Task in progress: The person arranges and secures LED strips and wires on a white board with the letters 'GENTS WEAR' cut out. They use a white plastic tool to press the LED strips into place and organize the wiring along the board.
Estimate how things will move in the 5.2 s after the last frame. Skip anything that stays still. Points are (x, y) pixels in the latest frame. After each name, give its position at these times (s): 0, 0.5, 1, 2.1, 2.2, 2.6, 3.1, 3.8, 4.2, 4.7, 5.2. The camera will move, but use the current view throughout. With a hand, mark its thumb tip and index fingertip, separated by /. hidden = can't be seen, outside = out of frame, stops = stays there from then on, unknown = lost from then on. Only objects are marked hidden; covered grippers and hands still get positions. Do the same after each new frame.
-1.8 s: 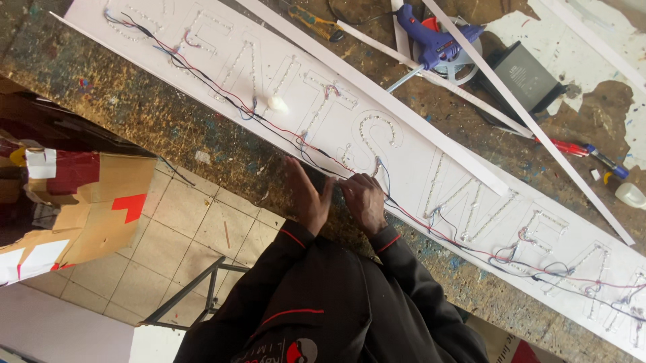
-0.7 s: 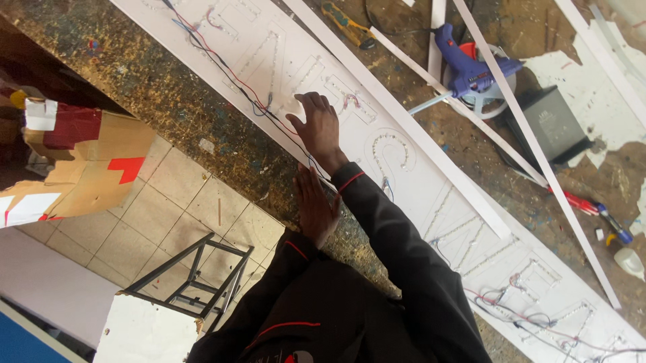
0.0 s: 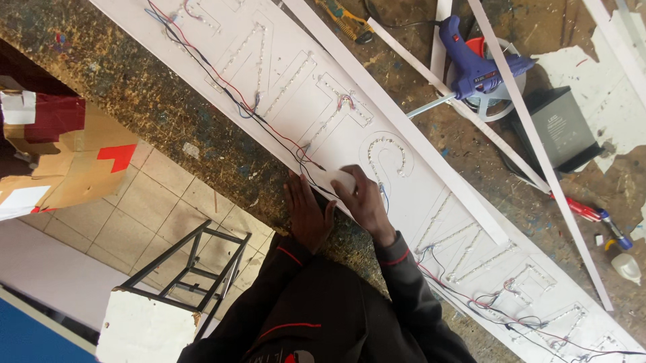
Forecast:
small white glue bottle: (340, 180) (331, 179) (328, 171) (389, 210) (396, 207) (404, 194) stops
right hand: (330, 182)/(338, 172) (323, 179)/(335, 174) (320, 168)/(330, 166) (376, 215)/(386, 212) (389, 208)/(390, 207) (407, 219)/(432, 199) (369, 238)/(372, 237) (369, 238)/(374, 243) (382, 247)/(385, 249) (382, 251)/(385, 251) (385, 251)/(386, 250)

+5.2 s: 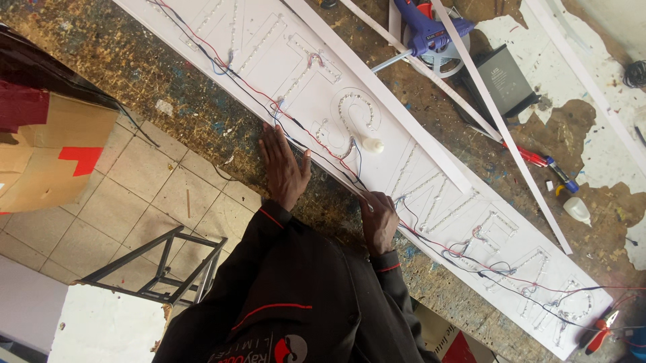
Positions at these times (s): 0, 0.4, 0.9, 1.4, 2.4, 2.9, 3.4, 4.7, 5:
left hand: (309, 150)/(278, 126) (309, 151)/(278, 126) (309, 152)/(278, 127) (309, 152)/(278, 127) (311, 154)/(312, 157) (307, 150)/(304, 151) (304, 158)/(301, 155) (334, 172)/(335, 173) (332, 173)/(333, 175)
right hand: (359, 195)/(359, 195) (357, 197)/(358, 200) (335, 179)/(337, 181) (334, 181)/(338, 181) (338, 180)/(341, 182) (335, 178)/(340, 180) (337, 178)/(341, 179) (346, 183)/(347, 183) (382, 214)/(382, 213)

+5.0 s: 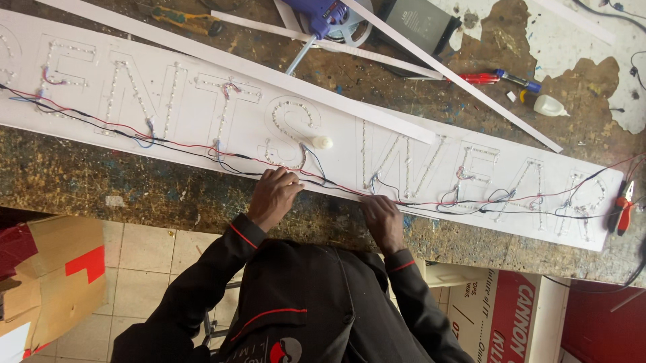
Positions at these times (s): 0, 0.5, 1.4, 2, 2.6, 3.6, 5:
left hand: (298, 188)/(299, 189) (337, 199)/(338, 197) (362, 203)/(361, 201) (361, 203)/(361, 201) (362, 204)/(363, 203) (361, 204)/(363, 201) (346, 199)/(320, 180)
right hand: (361, 203)/(360, 203) (376, 205)/(373, 204) (396, 211)/(396, 209) (395, 210)/(396, 210) (395, 210)/(398, 209) (410, 214)/(410, 212) (371, 206)/(375, 210)

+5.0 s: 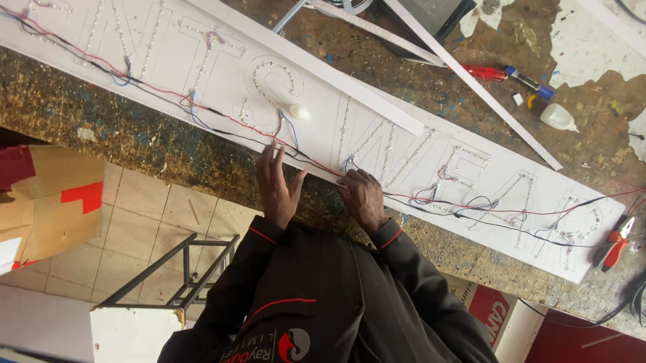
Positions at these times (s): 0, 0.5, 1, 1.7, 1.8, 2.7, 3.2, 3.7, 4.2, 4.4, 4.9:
small white glue bottle: (299, 112) (299, 112) (300, 106) (298, 150) (292, 146) (313, 151) (277, 135) (359, 172) (376, 151) stops
left hand: (306, 172)/(283, 146) (329, 175)/(276, 150) (329, 171)/(277, 148) (327, 170)/(277, 152) (327, 174)/(277, 153) stops
right hand: (338, 186)/(342, 190) (337, 184)/(341, 186) (293, 114)/(299, 99) (292, 148)/(301, 140) (284, 145)/(295, 138) (303, 149)/(308, 142) (266, 133)/(272, 126) (349, 168)/(358, 164) (367, 153)/(378, 136) (382, 167)/(393, 136) (342, 188)/(345, 188)

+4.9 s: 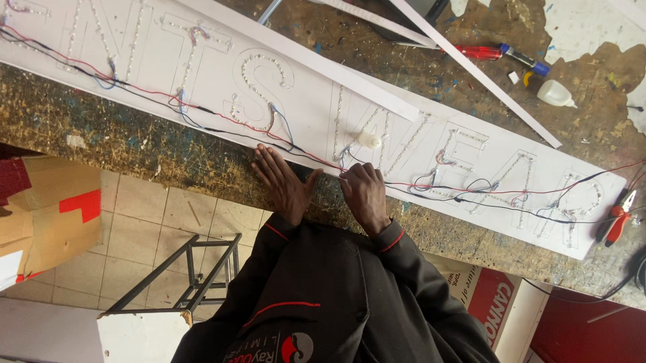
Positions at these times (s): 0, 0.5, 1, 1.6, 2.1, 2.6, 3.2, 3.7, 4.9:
left hand: (325, 170)/(270, 149) (307, 166)/(305, 155) (303, 164)/(302, 164) (301, 162)/(302, 162) (300, 161)/(301, 161) (268, 151)/(270, 153) (271, 155)/(269, 155) (308, 164)/(313, 166) (382, 189)/(375, 191)
right hand: (340, 180)/(343, 181) (341, 179)/(347, 182) (338, 175)/(348, 182) (327, 173)/(334, 179) (310, 170)/(316, 174) (315, 165)/(316, 175) (310, 165)/(313, 170) (326, 171)/(326, 176) (401, 202)/(403, 199)

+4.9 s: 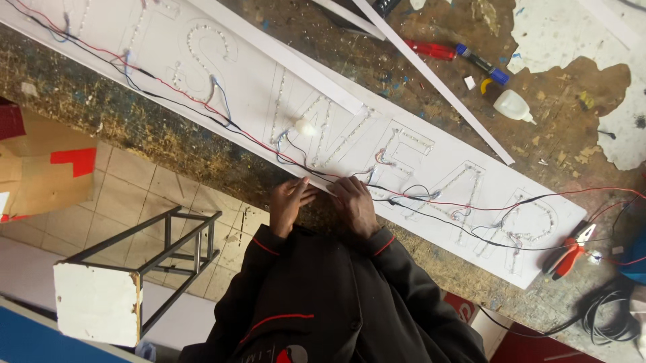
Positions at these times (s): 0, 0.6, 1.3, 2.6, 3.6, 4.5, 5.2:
small white glue bottle: (305, 127) (305, 127) (315, 148) (344, 184) (344, 154) stops
left hand: (309, 178)/(308, 180) (317, 185)/(315, 188) (317, 183)/(315, 186) (318, 184)/(315, 186) (317, 184)/(314, 187) (316, 187)/(305, 204) (323, 187)/(320, 188)
right hand: (327, 195)/(331, 192) (329, 193)/(330, 189) (307, 154)/(312, 142) (336, 182)/(345, 181) (349, 165)/(351, 140) (334, 197)/(342, 202) (334, 196)/(342, 202)

